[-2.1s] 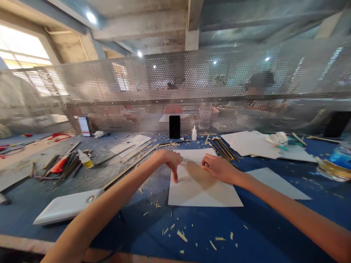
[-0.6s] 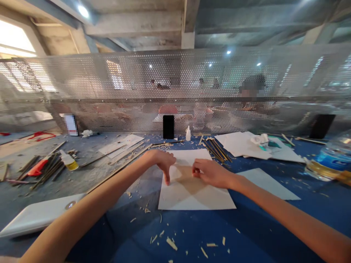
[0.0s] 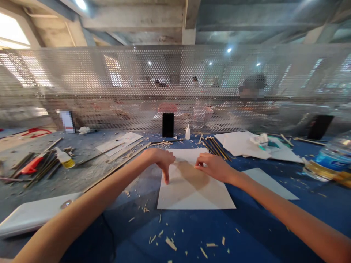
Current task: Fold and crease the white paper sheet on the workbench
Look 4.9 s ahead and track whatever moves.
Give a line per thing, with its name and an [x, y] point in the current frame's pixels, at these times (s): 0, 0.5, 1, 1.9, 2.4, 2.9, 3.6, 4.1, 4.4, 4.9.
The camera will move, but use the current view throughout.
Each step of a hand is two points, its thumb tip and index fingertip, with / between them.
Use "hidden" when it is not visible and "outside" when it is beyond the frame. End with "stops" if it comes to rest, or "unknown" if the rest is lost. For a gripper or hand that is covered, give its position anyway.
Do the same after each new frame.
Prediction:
small bamboo piece: [196, 167] [195, 169] [195, 171] [199, 168] [201, 167] [197, 169] [196, 169] [194, 173] [196, 168] [191, 174]

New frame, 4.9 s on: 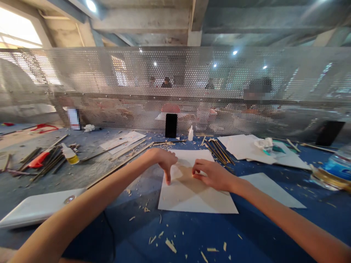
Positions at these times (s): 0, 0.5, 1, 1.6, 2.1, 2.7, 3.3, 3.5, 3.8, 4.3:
small bamboo piece: [193, 176] [193, 173] [196, 172] [198, 169] [198, 169] [196, 174] [197, 172] [196, 176] [198, 176] hidden
right hand: [195, 174]/[195, 175] [196, 172]/[194, 172] [197, 171]/[196, 172] [201, 169]/[201, 170] [201, 169]/[202, 171] [199, 171]/[198, 174] [201, 171]/[200, 175] [200, 173]/[199, 177] [201, 174]/[201, 179] [199, 174]/[198, 178]

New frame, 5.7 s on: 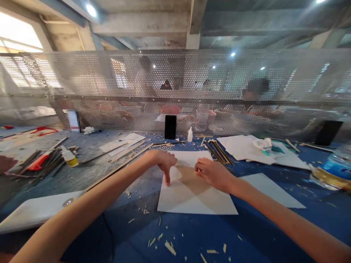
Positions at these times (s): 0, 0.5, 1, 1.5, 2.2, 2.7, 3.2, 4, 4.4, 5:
small bamboo piece: [196, 172] [195, 171] [203, 167] [198, 172] [203, 170] hidden hidden hidden hidden hidden
right hand: [200, 170]/[199, 173] [200, 169]/[200, 172] [203, 168]/[203, 171] [202, 168]/[202, 172] [205, 167]/[205, 170] [204, 168]/[203, 172] [204, 168]/[204, 172] [208, 166]/[206, 170] [204, 169]/[204, 171] [186, 195]/[184, 200]

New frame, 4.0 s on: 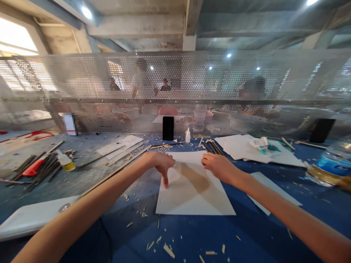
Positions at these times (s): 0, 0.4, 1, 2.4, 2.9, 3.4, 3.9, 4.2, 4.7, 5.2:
right hand: [207, 166]/[205, 170] [203, 169]/[203, 172] [185, 196]/[183, 201] [191, 194]/[188, 197] [187, 197]/[187, 199] [186, 196]/[187, 198] [188, 199]/[186, 202] [188, 199]/[187, 201] [190, 195]/[188, 197] [189, 198]/[188, 201]

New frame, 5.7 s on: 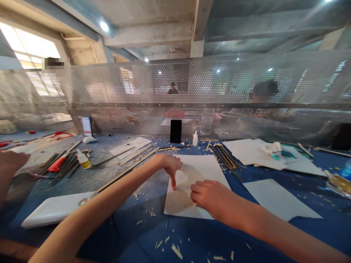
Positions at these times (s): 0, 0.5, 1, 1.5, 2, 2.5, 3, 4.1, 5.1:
right hand: [198, 203]/[195, 206] [199, 196]/[196, 198] [196, 203]/[195, 203] [199, 198]/[196, 199] [196, 197]/[195, 199] [197, 199]/[196, 201] [196, 196]/[196, 197] [190, 201]/[191, 202] [189, 200]/[190, 201]

